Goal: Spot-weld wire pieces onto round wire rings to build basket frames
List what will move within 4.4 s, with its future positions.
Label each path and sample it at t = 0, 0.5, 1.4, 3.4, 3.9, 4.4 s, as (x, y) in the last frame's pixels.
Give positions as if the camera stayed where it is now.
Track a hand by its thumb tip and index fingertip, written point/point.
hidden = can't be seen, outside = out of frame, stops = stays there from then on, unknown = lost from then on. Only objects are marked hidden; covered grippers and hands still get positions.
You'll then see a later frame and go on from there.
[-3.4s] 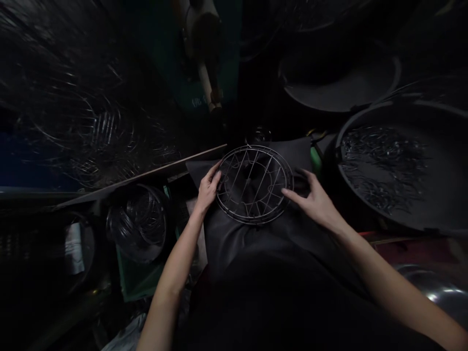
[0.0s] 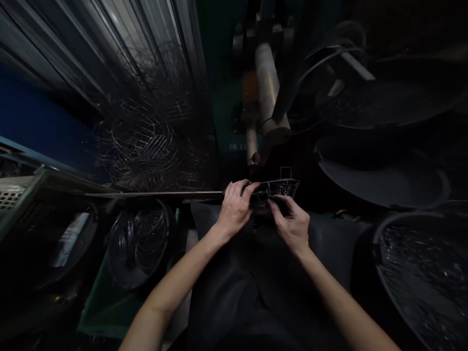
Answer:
round wire basket frame: (269, 192) (270, 186) (271, 181) (267, 201) (264, 196) (266, 192)
left hand: (247, 202)/(258, 183) (245, 195)/(257, 180) (248, 191)/(259, 175) (244, 209)/(251, 182) (245, 204)/(257, 183) (245, 201)/(256, 181)

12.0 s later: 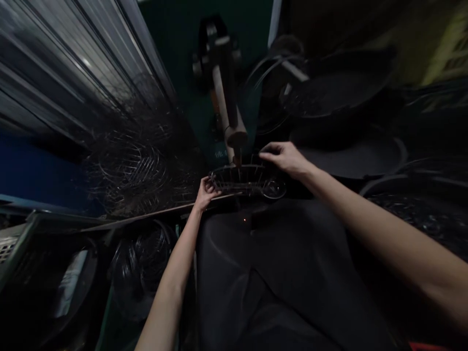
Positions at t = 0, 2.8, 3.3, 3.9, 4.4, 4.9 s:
round wire basket frame: (240, 180) (259, 220) (263, 222) (262, 224) (260, 201) (261, 189)
short bent wire piece: hidden (303, 201) (289, 211) (274, 223) (264, 197) (259, 190)
left hand: (224, 190)/(214, 176) (229, 230)/(218, 206) (258, 232)/(260, 206) (245, 232)/(254, 205) (245, 214)/(252, 191) (245, 203)/(253, 183)
right hand: (260, 156)/(263, 154) (304, 200)/(305, 196) unknown

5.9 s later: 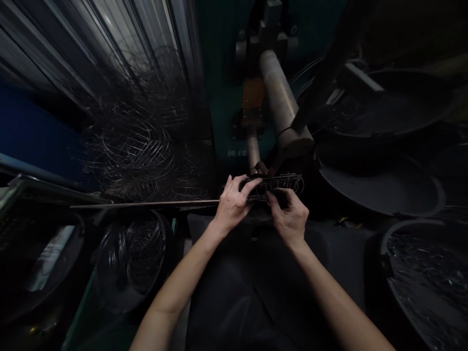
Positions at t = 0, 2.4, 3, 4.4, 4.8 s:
round wire basket frame: (269, 186) (264, 200) (269, 192) (260, 179) (270, 224)
left hand: (249, 196)/(260, 179) (241, 211)/(253, 190) (245, 205)/(256, 193) (243, 192)/(245, 181) (263, 231)/(275, 205)

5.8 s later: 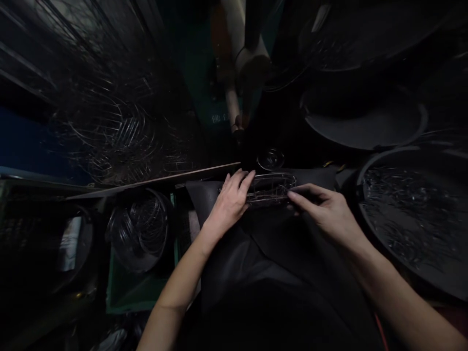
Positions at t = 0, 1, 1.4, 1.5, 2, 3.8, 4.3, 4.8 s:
round wire basket frame: (265, 188) (262, 164) (265, 152) (264, 151) (265, 150) (261, 185) (263, 186) (259, 171)
left hand: (247, 202)/(256, 171) (242, 178)/(254, 158) (242, 169)/(254, 149) (242, 167)/(254, 148) (242, 164)/(257, 145) (251, 197)/(249, 172) (242, 199)/(253, 172) (241, 182)/(252, 162)
right hand: (287, 194)/(286, 192) (264, 164)/(266, 165) (265, 156)/(267, 157) (264, 154)/(266, 155) (266, 152)/(268, 153) unknown

